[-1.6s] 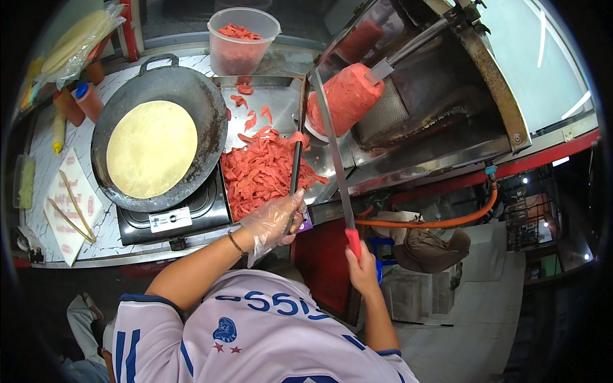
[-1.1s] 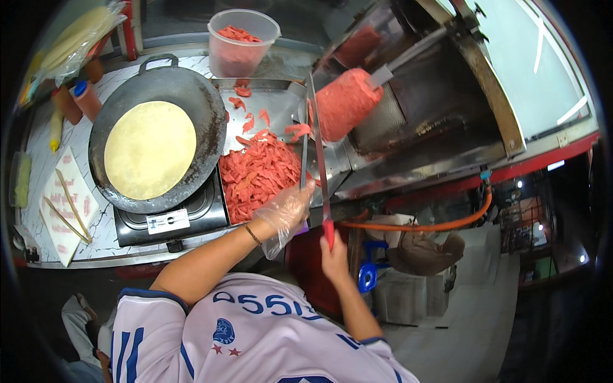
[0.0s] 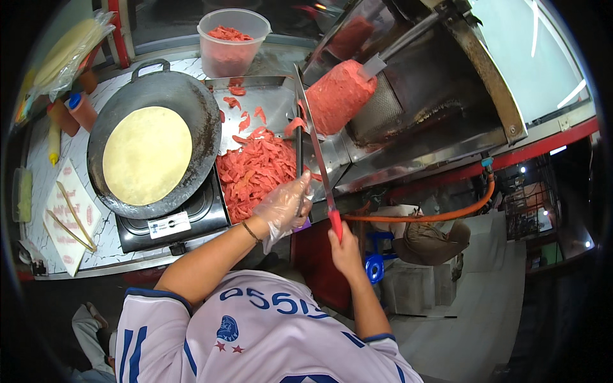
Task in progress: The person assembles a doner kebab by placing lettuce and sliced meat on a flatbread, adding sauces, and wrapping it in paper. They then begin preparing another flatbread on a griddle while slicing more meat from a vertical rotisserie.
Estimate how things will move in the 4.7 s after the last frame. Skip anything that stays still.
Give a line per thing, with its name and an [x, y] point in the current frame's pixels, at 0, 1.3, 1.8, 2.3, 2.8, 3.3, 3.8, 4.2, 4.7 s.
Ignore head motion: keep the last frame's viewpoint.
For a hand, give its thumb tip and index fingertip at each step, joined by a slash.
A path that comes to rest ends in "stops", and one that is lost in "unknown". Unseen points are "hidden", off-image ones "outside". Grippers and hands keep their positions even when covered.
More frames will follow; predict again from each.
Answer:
long knife with red handle: [319, 158] [328, 186] [346, 194] [344, 211] [343, 201] [342, 194] [334, 197] [323, 187] [308, 218]
dark long-handled spatula: [299, 144] [299, 137] [269, 146] [244, 119] [230, 164] [243, 145] [223, 157] [241, 185] [195, 184]
pile of sliced red meat: [257, 172] [257, 172] [257, 172] [257, 172] [273, 178] [285, 179] [268, 177] stops
left hand: [306, 169]/[310, 196] [302, 167]/[310, 193] [262, 189]/[263, 203] [205, 137]/[224, 116] [184, 173]/[187, 166] [189, 131]/[213, 118] [188, 173]/[204, 154] [193, 221]/[207, 180] [145, 218]/[156, 181]
right hand: [329, 238]/[333, 232] [341, 249]/[344, 247] [382, 268]/[386, 265] [399, 270]/[403, 269] [391, 268]/[391, 263] [388, 262]/[388, 256] [377, 259]/[375, 252] [363, 255]/[363, 249] [319, 272]/[324, 259]

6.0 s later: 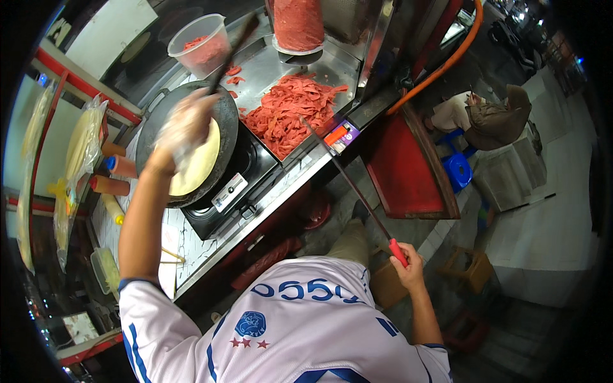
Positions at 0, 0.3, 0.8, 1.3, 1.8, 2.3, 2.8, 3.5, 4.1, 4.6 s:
long knife with red handle: [354, 190] [367, 169] [369, 157] [366, 149] [339, 71] [312, 12] [316, 42] [336, 82] [321, 28] [307, 24]
dark long-handled spatula: [227, 65] [277, 57] [275, 59] [266, 32] [276, 62] [290, 51] [293, 48] [285, 45] [294, 41] [297, 39]
left hand: [212, 100]/[219, 95] [288, 109]/[279, 107] [287, 113]/[280, 110] [282, 83]/[273, 89] [296, 106]/[286, 107] [317, 104]/[304, 101] [321, 108]/[313, 103] [311, 84]/[307, 91] [324, 97]/[316, 99] [325, 96]/[316, 94]
right hand: [392, 258]/[397, 245] [383, 252]/[387, 240] [388, 240]/[392, 227] [387, 234]/[391, 221] [372, 169]/[370, 155] [344, 90]/[340, 85] [341, 99]/[338, 94] [368, 148]/[366, 139] [341, 97]/[339, 94] [336, 102]/[336, 95]

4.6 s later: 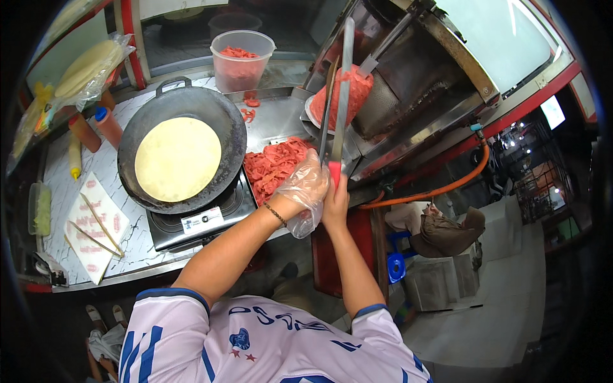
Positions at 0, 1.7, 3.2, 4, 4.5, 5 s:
long knife with red handle: [342, 103] [346, 102] [347, 188] [353, 200] [344, 275] [324, 276]
dark long-handled spatula: [328, 113] [327, 120] [284, 122] [289, 114] [256, 139] [257, 144]
left hand: [323, 174]/[316, 168] [325, 181]/[316, 173] [281, 173]/[275, 166] [259, 166]/[255, 159] [224, 160]/[242, 140] [220, 160]/[234, 144]
right hand: [328, 183]/[330, 176] [332, 191]/[338, 183] [348, 271]/[352, 257] [386, 269]/[388, 250] [390, 322]/[380, 316] [361, 318]/[350, 314]

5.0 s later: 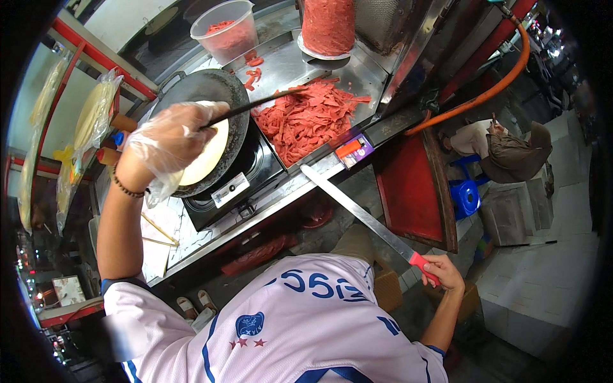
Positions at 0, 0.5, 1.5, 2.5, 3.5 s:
long knife with red handle: [372, 222] [370, 211] [251, 192] stops
dark long-handled spatula: [263, 100] [236, 133] [329, 93] stops
gold metal tongs: [156, 234] [156, 234] [156, 234] [225, 159] [175, 149]
round flatbread: [194, 144] [194, 144] [194, 144] [198, 140] [174, 143]
left hand: [213, 131]/[225, 110] [206, 159]/[208, 149] [208, 275]/[205, 263] [235, 324]/[233, 324] [244, 320]/[245, 320]
right hand: [424, 265]/[414, 260] [417, 248]/[409, 248] [250, 251]/[240, 245] [287, 158]/[258, 149] [225, 174]/[208, 147]

